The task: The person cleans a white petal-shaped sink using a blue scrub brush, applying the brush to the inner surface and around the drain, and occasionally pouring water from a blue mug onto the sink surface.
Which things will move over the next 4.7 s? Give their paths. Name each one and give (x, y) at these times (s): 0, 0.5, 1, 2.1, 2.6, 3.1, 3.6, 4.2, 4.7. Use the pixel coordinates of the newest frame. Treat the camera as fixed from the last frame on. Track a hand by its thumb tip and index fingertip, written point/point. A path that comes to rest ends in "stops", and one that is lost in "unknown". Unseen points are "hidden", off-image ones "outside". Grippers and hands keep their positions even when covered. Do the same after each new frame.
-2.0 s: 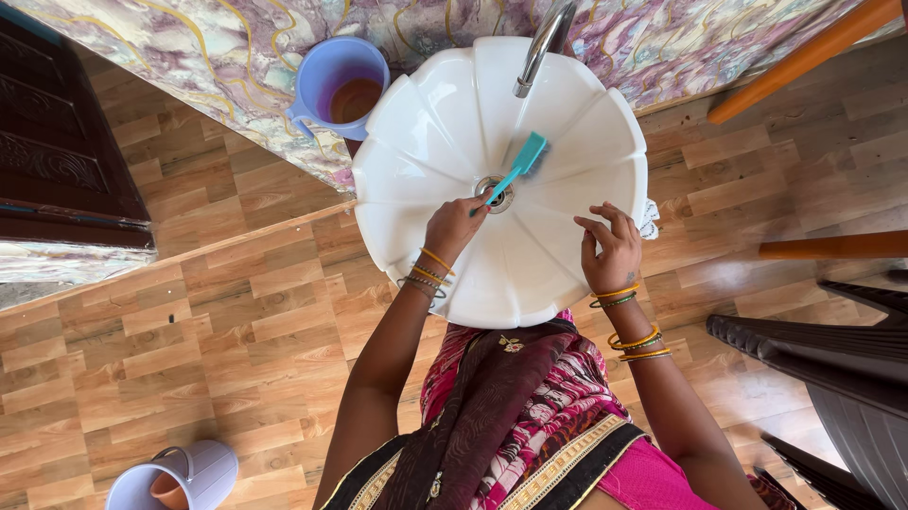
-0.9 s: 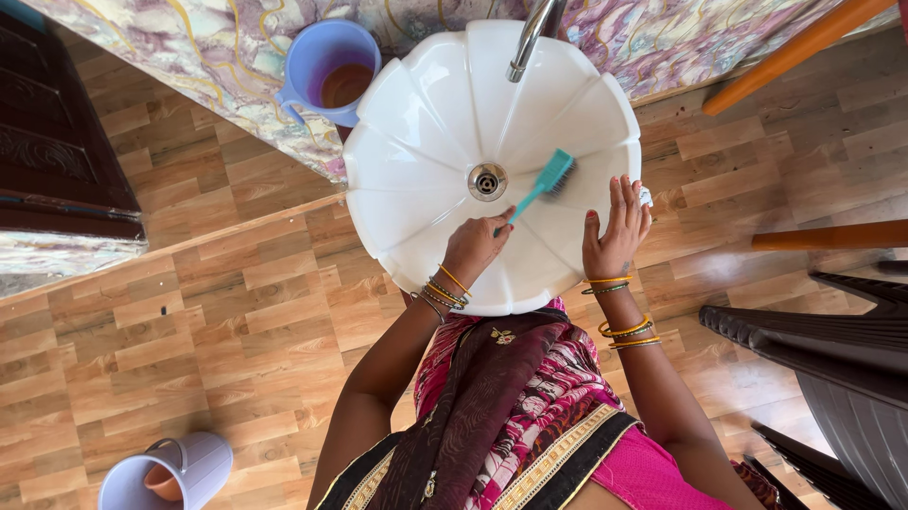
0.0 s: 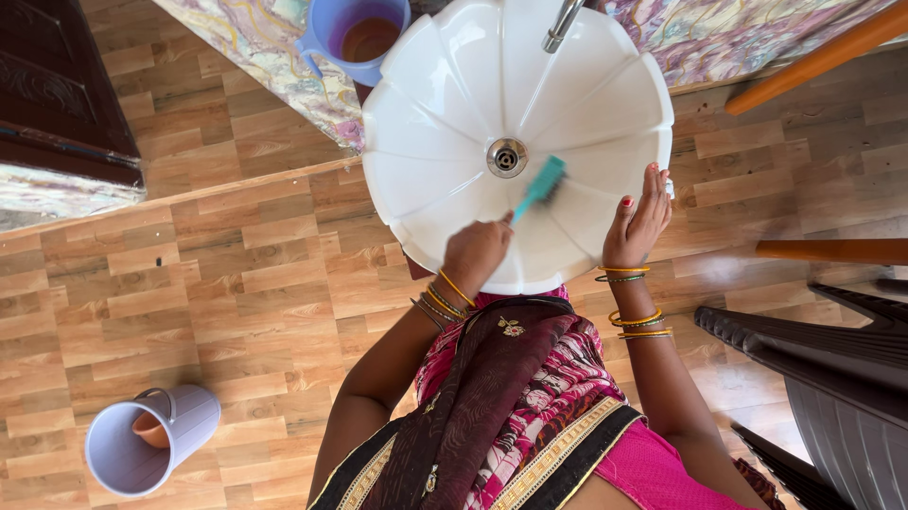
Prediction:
turquoise scrub brush: (536, 191) (525, 193) (520, 203) (482, 185) (466, 199) (433, 195) (444, 175) (451, 166) (465, 148)
left hand: (513, 228)/(508, 234) (500, 230)/(499, 221) (498, 234)/(495, 224) (463, 221)/(457, 217) (448, 229)/(443, 229) (414, 224)/(413, 220) (435, 202)/(427, 215) (439, 196)/(431, 209) (448, 181)/(443, 198)
right hand: (628, 196)/(653, 165) (630, 193)/(652, 163) (630, 188)/(639, 161) (633, 184)/(629, 165) stops

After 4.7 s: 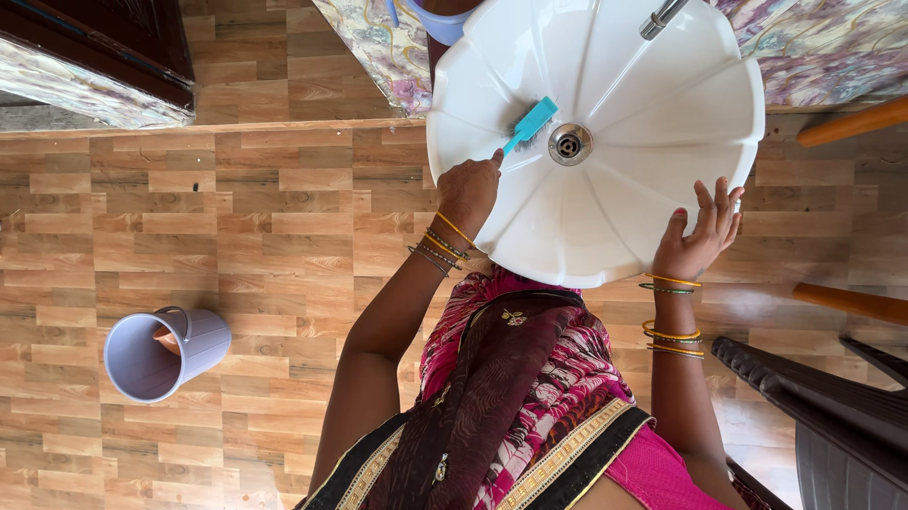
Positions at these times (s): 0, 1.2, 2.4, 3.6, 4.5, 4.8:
turquoise scrub brush: (524, 132) (512, 127) (537, 41) (594, 110) (660, 51) (665, 72)
left hand: (499, 163)/(489, 180) (488, 155)/(480, 163) (508, 105)/(501, 107) (591, 224)/(578, 171) (511, 200)/(509, 179) (515, 201)/(506, 180)
right hand: (682, 214)/(696, 185) (682, 216)/(697, 188) (683, 225)/(697, 197) (603, 169)/(618, 129) (684, 116)/(678, 81) (696, 126)/(688, 94)

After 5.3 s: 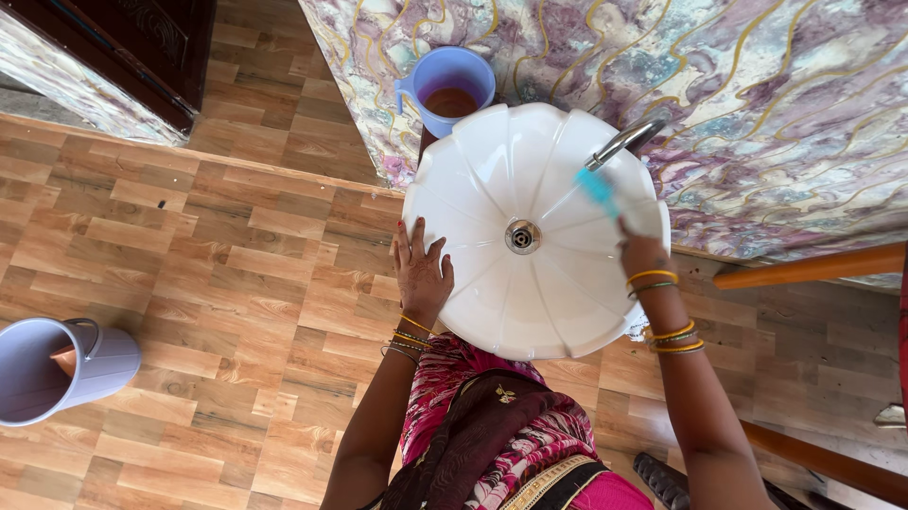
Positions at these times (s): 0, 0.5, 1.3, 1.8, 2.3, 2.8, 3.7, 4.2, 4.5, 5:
turquoise scrub brush: (603, 197) (605, 196) (562, 233) (550, 246) (548, 255) (562, 262) (551, 302) (534, 288) (538, 296) (523, 301)
left hand: (446, 258)/(442, 242) (443, 255)/(439, 241) (434, 250)/(433, 240) (426, 250)/(430, 243) (423, 247)/(427, 238) (422, 246)/(425, 238) (425, 240)/(428, 236) (430, 242)/(434, 237) (437, 248)/(439, 240) (443, 256)/(446, 243)
right hand: (615, 245)/(613, 217) (618, 245)/(620, 216) (598, 268)/(591, 241) (571, 285)/(567, 263) (565, 303)/(566, 278) (595, 292)/(588, 275) (588, 331)/(583, 317) (565, 317)/(562, 304) (568, 320)/(573, 324) (551, 332)/(551, 328)

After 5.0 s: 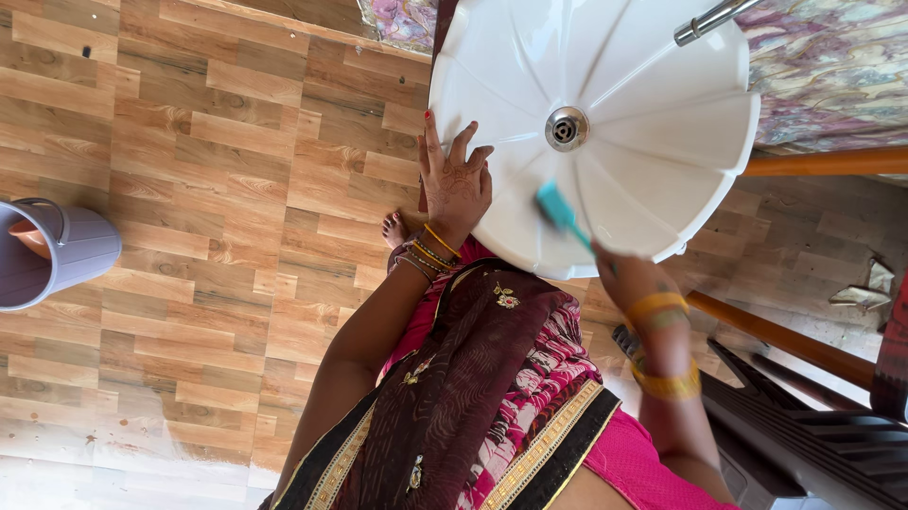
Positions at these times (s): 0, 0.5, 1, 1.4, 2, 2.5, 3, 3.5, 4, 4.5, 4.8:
turquoise scrub brush: (566, 218) (552, 213) (541, 193) (517, 188) (551, 166) (550, 149) (547, 129) (555, 131) (547, 105) (540, 80) (565, 137)
left hand: (481, 167)/(485, 151) (485, 168)/(485, 136) (484, 168)/(476, 119) (497, 167)/(478, 122) (489, 132)/(468, 84) (495, 137)/(472, 85) stops
right hand: (597, 255)/(593, 248) (584, 258)/(578, 236) (571, 239)/(566, 228) (549, 235)/(542, 218) (562, 218)/(562, 193) (551, 204)/(557, 176) (548, 186)/(551, 157) (562, 187)/(566, 157) (566, 167)/(563, 136) (560, 147)/(556, 118) (577, 189)/(576, 164)

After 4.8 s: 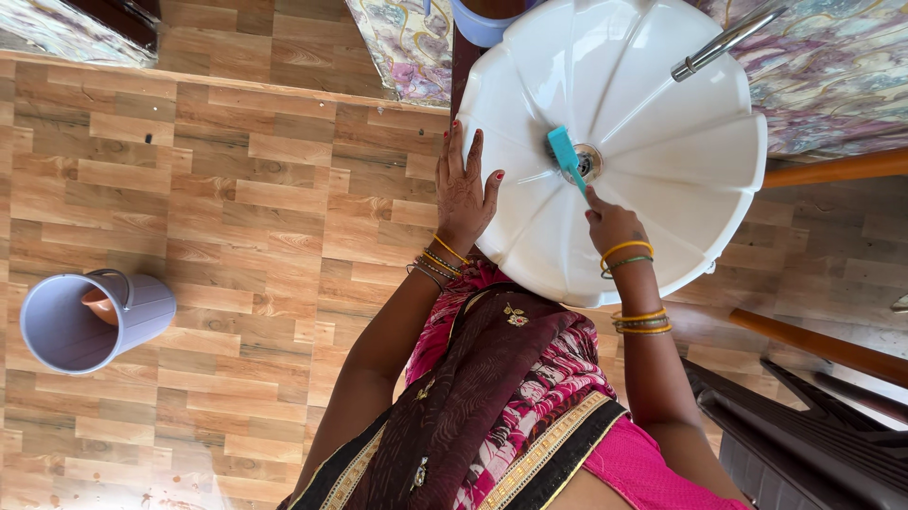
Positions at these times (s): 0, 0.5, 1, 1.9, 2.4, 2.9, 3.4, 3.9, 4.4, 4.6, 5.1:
turquoise scrub brush: (570, 162) (566, 161) (556, 140) (596, 77) (597, 93) (588, 98) (572, 110) (572, 160) (576, 168) (596, 134) (577, 176)
right hand: (588, 209)/(584, 185) (586, 207)/(581, 183) (583, 193)/(578, 167) (603, 142)/(604, 114) (605, 157)/(609, 129) (592, 155)/(601, 124) (580, 168)/(584, 139) (586, 205)/(585, 181) (582, 210)/(585, 184) (601, 186)/(605, 159) (586, 219)/(588, 195)

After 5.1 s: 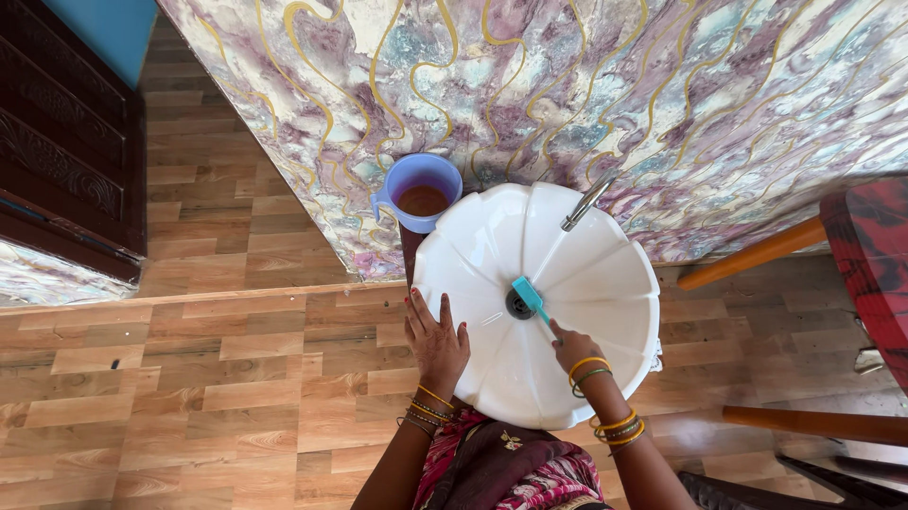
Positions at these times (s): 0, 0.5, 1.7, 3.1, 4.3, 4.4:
turquoise scrub brush: (535, 303) (558, 284) (591, 270) (614, 304) (636, 331) (628, 311)
right hand: (555, 339)/(549, 317) (572, 325)/(570, 302) (614, 307)/(606, 282) (640, 346)/(635, 326) (676, 372)/(668, 349) (663, 350)/(656, 329)

